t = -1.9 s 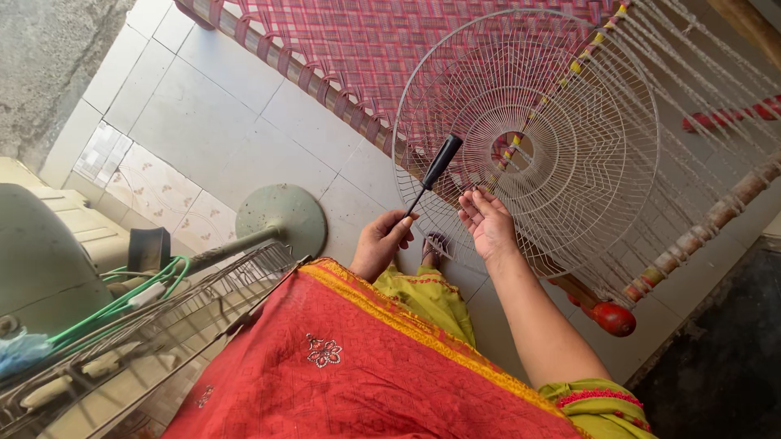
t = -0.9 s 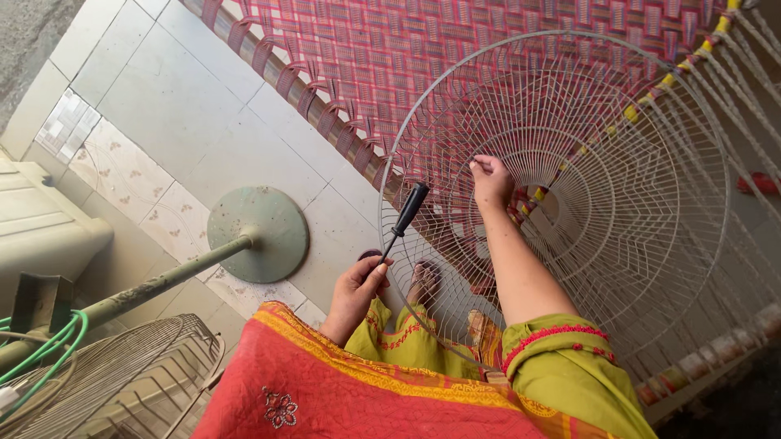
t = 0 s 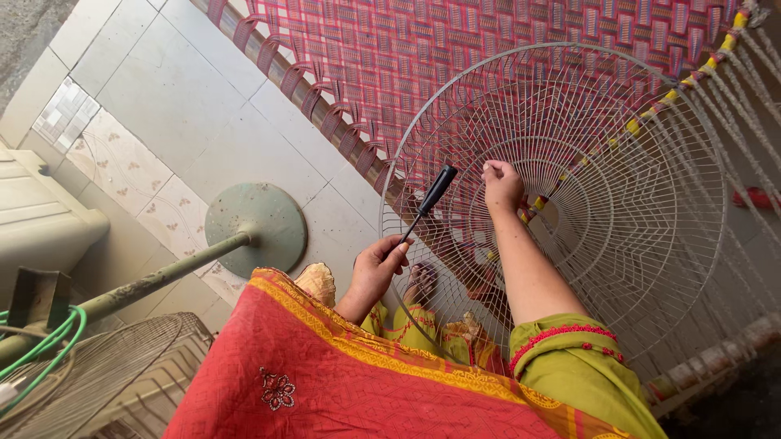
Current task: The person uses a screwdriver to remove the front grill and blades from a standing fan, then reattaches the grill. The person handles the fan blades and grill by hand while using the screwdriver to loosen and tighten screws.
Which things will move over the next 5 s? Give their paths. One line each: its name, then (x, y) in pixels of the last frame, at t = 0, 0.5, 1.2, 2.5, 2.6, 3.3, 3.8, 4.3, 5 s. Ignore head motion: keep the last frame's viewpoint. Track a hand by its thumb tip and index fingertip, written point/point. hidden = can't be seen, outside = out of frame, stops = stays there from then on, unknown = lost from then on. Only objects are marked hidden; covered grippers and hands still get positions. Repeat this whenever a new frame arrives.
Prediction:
black-handled screwdriver: (428, 201) (441, 238) (371, 348) outside outside (28, 438) (33, 437) outside outside
left hand: (405, 246)/(411, 242) (412, 296)/(420, 288) (344, 428)/(358, 399) outside outside outside outside outside outside
right hand: (486, 168)/(489, 165) (479, 226)/(488, 218) (380, 436)/(373, 391) outside outside outside/(12, 433) outside outside outside

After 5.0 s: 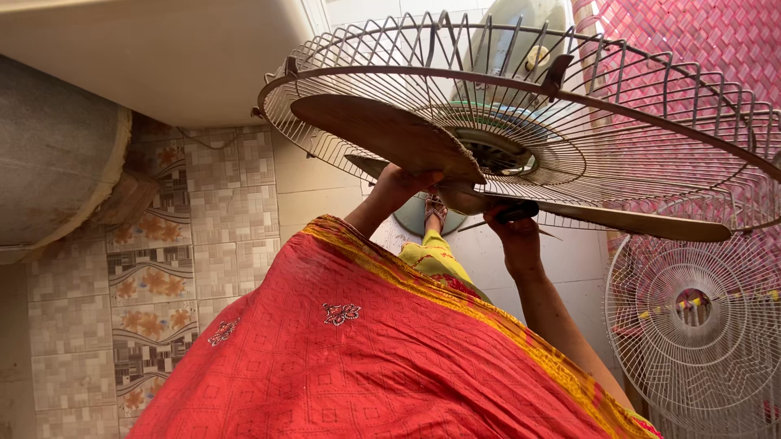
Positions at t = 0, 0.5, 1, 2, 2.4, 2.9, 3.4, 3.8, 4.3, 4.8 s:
black-handled screwdriver: (505, 215) (504, 215) (505, 214) (495, 226) (492, 232) (489, 247) (508, 263) (543, 297) (583, 341) (619, 375)
four-blade metal fan rotor: (460, 196) (461, 197) (460, 197) (454, 209) (451, 217) (446, 234) (471, 246) (513, 281) (567, 333) (613, 370)
left hand: (436, 177)/(439, 165) (436, 194)/(438, 174) (437, 185)/(441, 167) (430, 195)/(432, 182) (425, 203)/(428, 189) (420, 217)/(423, 204) (446, 228)/(449, 215) (485, 255)/(490, 241) (530, 295)/(538, 278) (571, 324)/(579, 306)
right hand: (489, 220)/(493, 213) (487, 221)/(492, 213) (488, 221)/(492, 214) (480, 232)/(483, 225) (475, 235)/(477, 227) (471, 251)/(474, 243) (491, 264)/(495, 242) (526, 294)/(531, 272) (565, 338)/(571, 333) (596, 371)/(606, 368)

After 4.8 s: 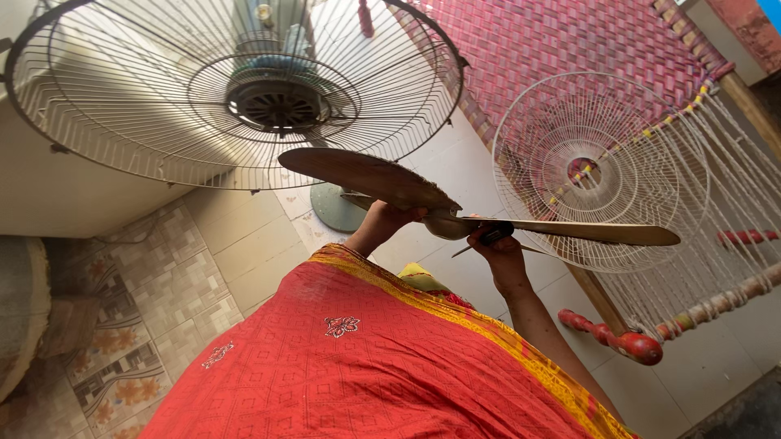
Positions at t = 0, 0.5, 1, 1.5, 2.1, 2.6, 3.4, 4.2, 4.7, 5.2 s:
black-handled screwdriver: (488, 237) (526, 248) (543, 259) (565, 263) (575, 266) (567, 266) (568, 259) hidden hidden (708, 270)
four-blade metal fan rotor: (447, 223) (488, 231) (504, 237) (524, 237) (542, 232) (537, 229) (546, 213) (621, 200) (641, 156) (666, 126)
left hand: (422, 211)/(424, 195) (464, 215)/(469, 196) (483, 220)/(486, 204) (507, 215)/(508, 211) (537, 204)/(530, 200) (535, 201)/(526, 201) (546, 182)/(543, 156) (572, 164)/(583, 175) (565, 137)/(580, 141) (580, 125)/(600, 131)
right hand: (472, 243)/(477, 236) (510, 252)/(516, 245) (523, 262)/(532, 256) (542, 263)/(551, 259) (554, 262)/(562, 259) (548, 260)/(556, 258) (548, 251)/(560, 249) (614, 236)/(621, 229) (633, 249)/(632, 239) (680, 256)/(671, 241)

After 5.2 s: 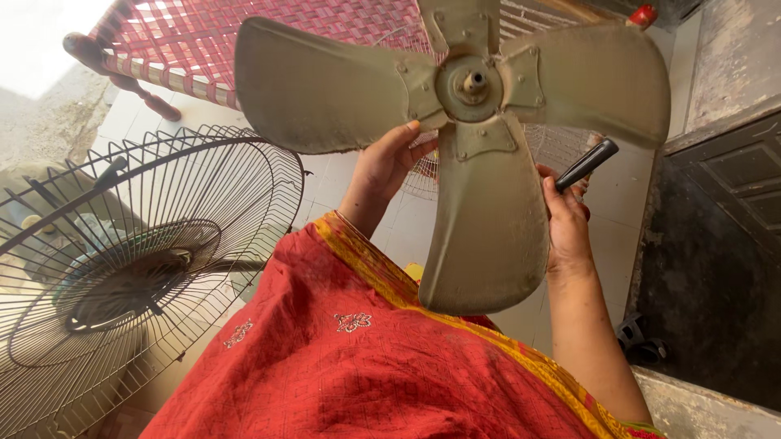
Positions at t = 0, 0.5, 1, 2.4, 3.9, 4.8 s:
black-handled screwdriver: (574, 174) (574, 183) (590, 190) (580, 202) (609, 226) (589, 261)
four-blade metal fan rotor: (470, 87) (489, 96) (508, 93) (511, 100) (490, 131) (485, 130)
left hand: (409, 124)/(427, 119) (428, 133)/(445, 125) (433, 138)/(453, 126) (482, 165)/(488, 162) (474, 175)/(474, 169) (472, 174)/(471, 169)
right hand: (549, 177)/(536, 167) (548, 186)/(543, 174) (551, 195)/(554, 176) (547, 203)/(553, 183) (600, 216)/(603, 207) (570, 258)/(576, 254)

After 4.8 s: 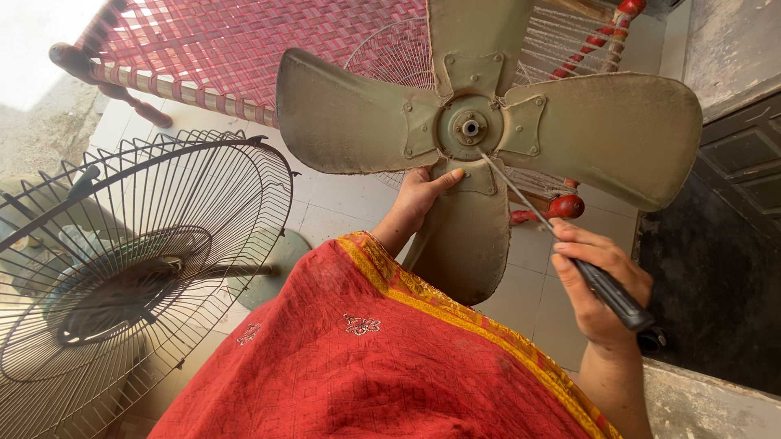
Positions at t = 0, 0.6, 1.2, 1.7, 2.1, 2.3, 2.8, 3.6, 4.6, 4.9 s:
black-handled screwdriver: (574, 255) (572, 220) (553, 209) (543, 206) (536, 202) (551, 191) (576, 209) (581, 238) (510, 265) (516, 258)
four-blade metal fan rotor: (470, 127) (481, 133) (487, 134) (487, 132) (489, 134) (488, 135) (482, 134) (472, 120) (444, 144) (444, 149)
left hand: (458, 171)/(458, 166) (467, 175)/(466, 174) (472, 177)/(469, 178) (472, 175)/(470, 172) (475, 174)/(471, 167) (474, 176)/(471, 173) (468, 175)/(466, 171) (467, 142)/(462, 144) (446, 147)/(449, 153) (448, 151)/(451, 156)
right hand: (555, 252)/(560, 248) (559, 221)/(564, 216) (539, 210)/(547, 199) (524, 212)/(537, 199) (521, 213)/(531, 200) (532, 191)/(544, 180) (561, 214)/(572, 205) (563, 222)/(561, 220) (481, 250)/(487, 235) (489, 240)/(498, 231)

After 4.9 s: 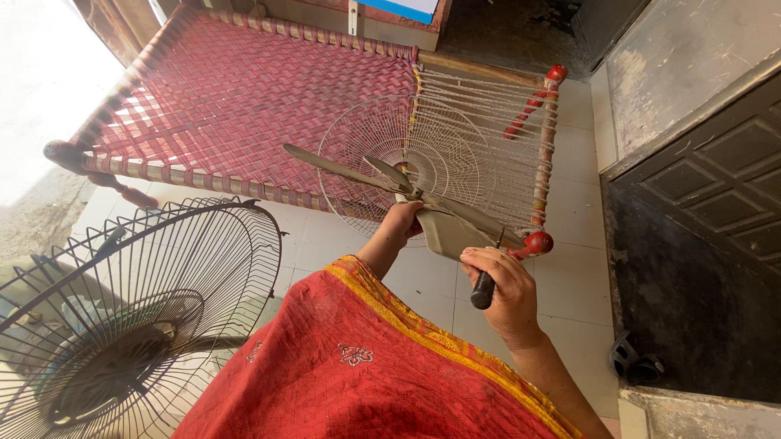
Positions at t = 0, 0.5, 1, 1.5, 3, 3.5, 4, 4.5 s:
black-handled screwdriver: (488, 278) (558, 254) (611, 249) (635, 250) (600, 213) (617, 166) (610, 154) (601, 156)
four-blade metal fan rotor: (416, 198) (426, 225) (436, 238) (439, 222) (419, 228) (449, 192) (459, 185) (455, 172)
left hand: (421, 201)/(425, 205) (448, 213)/(456, 232) (399, 200)/(396, 199) (391, 171)/(384, 169) (358, 174)/(372, 177) (377, 152)/(389, 152) (392, 141)/(398, 151) (407, 118)/(416, 127)
right hand: (463, 266)/(469, 256) (531, 230)/(540, 229) (582, 221)/(587, 223) (602, 222)/(608, 224) (571, 198)/(578, 195) (593, 156)/(595, 153) (588, 151)/(587, 150) (574, 155)/(573, 156)

